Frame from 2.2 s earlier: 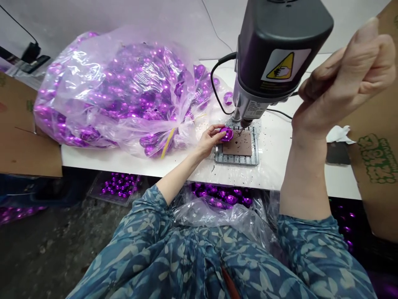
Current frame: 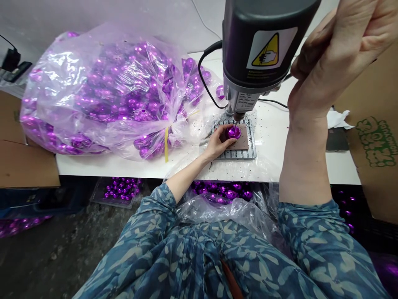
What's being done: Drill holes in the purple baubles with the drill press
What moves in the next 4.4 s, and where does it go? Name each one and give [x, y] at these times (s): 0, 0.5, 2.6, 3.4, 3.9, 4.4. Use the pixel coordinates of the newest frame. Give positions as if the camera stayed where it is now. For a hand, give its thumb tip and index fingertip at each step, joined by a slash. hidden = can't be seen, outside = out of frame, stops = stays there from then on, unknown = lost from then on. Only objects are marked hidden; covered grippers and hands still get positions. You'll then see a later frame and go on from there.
drill press feed lever: [298, 70] [289, 94] [296, 67] [297, 71] stops
purple bauble: hidden hidden [196, 89] [214, 123] [226, 130] [231, 129]
left hand: [239, 140]/[233, 127] [239, 140]/[233, 127] [198, 101]/[199, 91] [211, 118]/[214, 118] [227, 129]/[226, 120] [233, 136]/[228, 121]
right hand: outside/[332, 36] [345, 62]/[299, 102] outside/[327, 49] outside/[326, 39] outside/[334, 42] outside/[331, 41]

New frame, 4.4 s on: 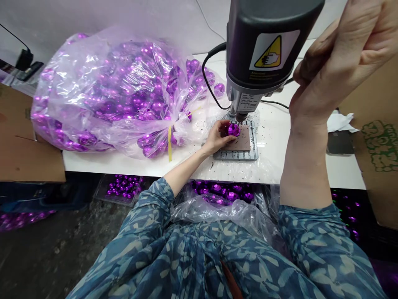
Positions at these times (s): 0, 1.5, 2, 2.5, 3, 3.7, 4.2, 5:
drill press feed lever: [300, 75] [285, 101] [294, 88] [296, 79] [297, 79] [298, 80] [299, 82] [296, 86]
purple bauble: [188, 115] [188, 115] [188, 115] [188, 115] [184, 108] [216, 128] [232, 130] [236, 134]
left hand: [236, 137]/[230, 122] [239, 143]/[236, 127] [239, 142]/[233, 128] [218, 177]/[212, 176] [197, 117]/[195, 114] [213, 125]/[216, 123] [233, 129]/[229, 124] [239, 140]/[235, 127]
right hand: outside/[335, 44] [308, 110]/[291, 105] [345, 42]/[312, 89] outside/[324, 64] unknown

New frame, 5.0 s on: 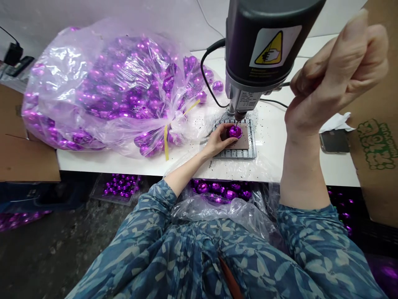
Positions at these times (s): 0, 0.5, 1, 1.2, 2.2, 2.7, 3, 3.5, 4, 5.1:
drill press feed lever: [296, 84] [287, 96] [283, 100] [296, 82] [301, 66] [303, 62] [305, 62] [302, 64] [299, 69] [301, 72]
purple bauble: hidden hidden hidden hidden hidden hidden hidden [206, 109] [220, 130] [234, 132]
left hand: [237, 138]/[234, 126] [238, 139]/[234, 126] [238, 138]/[234, 126] [238, 139]/[234, 126] [205, 129]/[212, 130] [207, 101]/[207, 90] [207, 94]/[211, 86] [208, 112]/[208, 105] [223, 126]/[220, 122] [239, 140]/[234, 126]
right hand: [361, 21]/[326, 71] [334, 79]/[317, 108] [299, 111]/[291, 122] [346, 5]/[319, 76] outside/[336, 28] outside/[327, 44] outside/[328, 45] outside/[327, 45] outside/[331, 37] outside/[332, 45]

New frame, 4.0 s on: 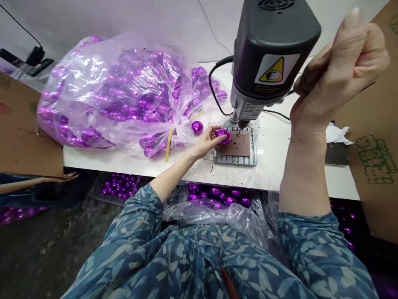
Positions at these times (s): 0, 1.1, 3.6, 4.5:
purple bauble: [223, 136] [236, 139] hidden hidden
purple bauble: [197, 127] [197, 127] [203, 121] [223, 134]
left hand: [226, 133]/[223, 129] [241, 147]/[236, 133] [208, 126]/[208, 120] [220, 128]/[223, 126]
right hand: [361, 13]/[326, 63] [360, 27]/[326, 69] [345, 3]/[326, 54] [343, 18]/[324, 49]

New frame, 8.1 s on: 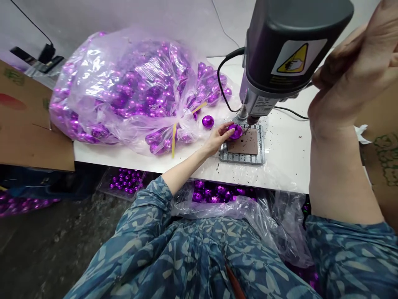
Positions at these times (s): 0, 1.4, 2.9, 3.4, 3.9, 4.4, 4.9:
drill press feed lever: [318, 79] [305, 102] hidden hidden hidden [317, 89] [315, 94]
purple bauble: [235, 131] [244, 137] hidden hidden hidden hidden hidden
purple bauble: [208, 122] [208, 122] [208, 122] [211, 120] [229, 129] [240, 135] [244, 138]
left hand: [236, 128]/[233, 123] [247, 145]/[243, 131] [213, 203]/[213, 194] [217, 123]/[216, 118] [231, 127]/[228, 124] [242, 142]/[239, 128] [246, 145]/[244, 130]
right hand: outside/[352, 47] [365, 78]/[318, 112] unknown

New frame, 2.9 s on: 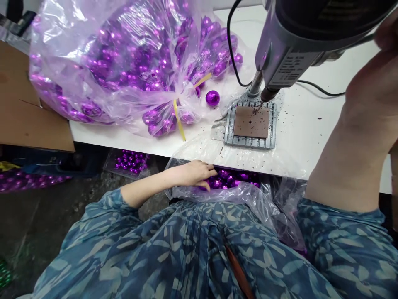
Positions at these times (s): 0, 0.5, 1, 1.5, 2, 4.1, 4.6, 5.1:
drill press feed lever: hidden hidden hidden outside [392, 39] hidden hidden outside
purple bauble: [213, 99] [217, 96] [237, 108] [250, 115] [255, 118] hidden hidden hidden
purple bauble: hidden hidden hidden hidden hidden hidden [218, 66] [229, 85]
left hand: [216, 188]/[216, 178] [224, 100]/[222, 94] [241, 105]/[237, 101] [252, 123]/[250, 107] [256, 127]/[255, 109] [227, 136]/[227, 138] [222, 79]/[224, 66] [233, 78]/[230, 78]

